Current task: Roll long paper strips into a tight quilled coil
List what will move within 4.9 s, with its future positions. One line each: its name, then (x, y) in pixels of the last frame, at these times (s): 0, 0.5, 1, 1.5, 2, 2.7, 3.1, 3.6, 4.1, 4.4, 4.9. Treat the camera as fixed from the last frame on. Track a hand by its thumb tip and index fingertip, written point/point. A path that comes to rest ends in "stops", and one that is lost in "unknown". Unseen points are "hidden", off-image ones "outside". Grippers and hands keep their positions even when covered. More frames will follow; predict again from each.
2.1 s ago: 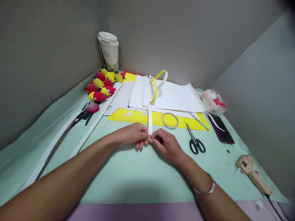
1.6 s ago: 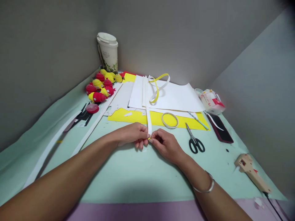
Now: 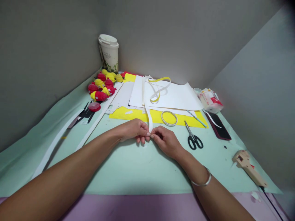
left hand: (153, 136)/(149, 137) (153, 133)/(149, 136) (150, 133)/(148, 135) (150, 132)/(147, 136) (150, 132)/(147, 135) (151, 130)/(148, 134) (150, 131)/(148, 134) (151, 131)/(147, 134) (151, 130)/(148, 133) (153, 130)/(148, 134) (156, 134)/(149, 136)

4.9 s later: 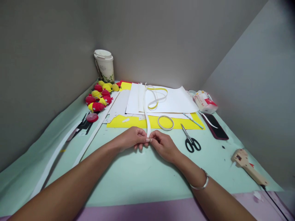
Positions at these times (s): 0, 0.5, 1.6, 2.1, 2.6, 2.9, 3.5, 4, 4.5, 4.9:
left hand: (154, 141)/(147, 143) (152, 139)/(147, 143) (151, 136)/(147, 141) (151, 136)/(147, 141) (151, 136)/(148, 140) (150, 136)/(147, 141) (151, 135)/(148, 139) (150, 136)/(147, 141) (151, 135)/(148, 139) (152, 133)/(147, 139)

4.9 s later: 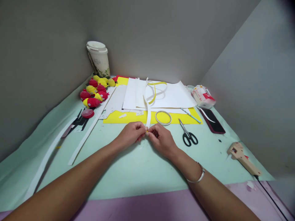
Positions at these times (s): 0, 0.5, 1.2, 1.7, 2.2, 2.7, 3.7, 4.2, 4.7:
long yellow and white paper strip: (151, 103) (151, 104) (151, 104) (151, 103) (150, 103) (150, 104) (141, 85) (150, 87) (140, 94)

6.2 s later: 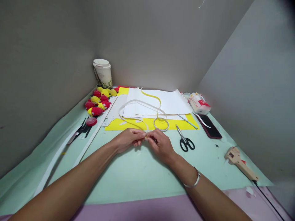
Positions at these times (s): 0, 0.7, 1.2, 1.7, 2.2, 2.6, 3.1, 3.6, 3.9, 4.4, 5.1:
left hand: (148, 134)/(146, 140) (149, 136)/(147, 141) (148, 137)/(145, 143) (146, 137)/(143, 143) (149, 137)/(145, 142) (149, 139)/(146, 144) (149, 140)/(145, 145) (149, 141)/(146, 146) (150, 142)/(146, 146) (149, 136)/(146, 140) (149, 136)/(146, 141)
right hand: (148, 138)/(146, 138) (150, 140)/(148, 140) (148, 140)/(147, 141) (146, 141)/(146, 140) (150, 140)/(150, 141) (150, 142)/(150, 141) (149, 143)/(150, 141) (150, 143)/(149, 144) (149, 143)/(149, 144) (149, 139)/(151, 139) (150, 139)/(149, 140)

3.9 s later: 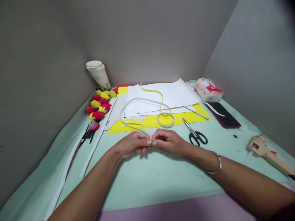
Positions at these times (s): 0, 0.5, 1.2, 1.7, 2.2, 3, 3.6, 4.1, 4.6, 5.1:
left hand: (153, 142)/(150, 147) (151, 135)/(149, 140) (152, 136)/(149, 141) (152, 137)/(150, 142) (152, 137)/(150, 143) (152, 135)/(150, 142) (152, 134)/(151, 142) (152, 134)/(150, 143) (152, 135)/(150, 143) (152, 133)/(151, 140)
right hand: (153, 143)/(153, 144) (153, 139)/(154, 139) (153, 139)/(153, 139) (154, 139)/(154, 140) (154, 141)/(153, 141) (153, 139)/(153, 140) (153, 139)/(152, 140) (153, 138)/(153, 139) (153, 139)/(154, 140) (153, 137)/(155, 137)

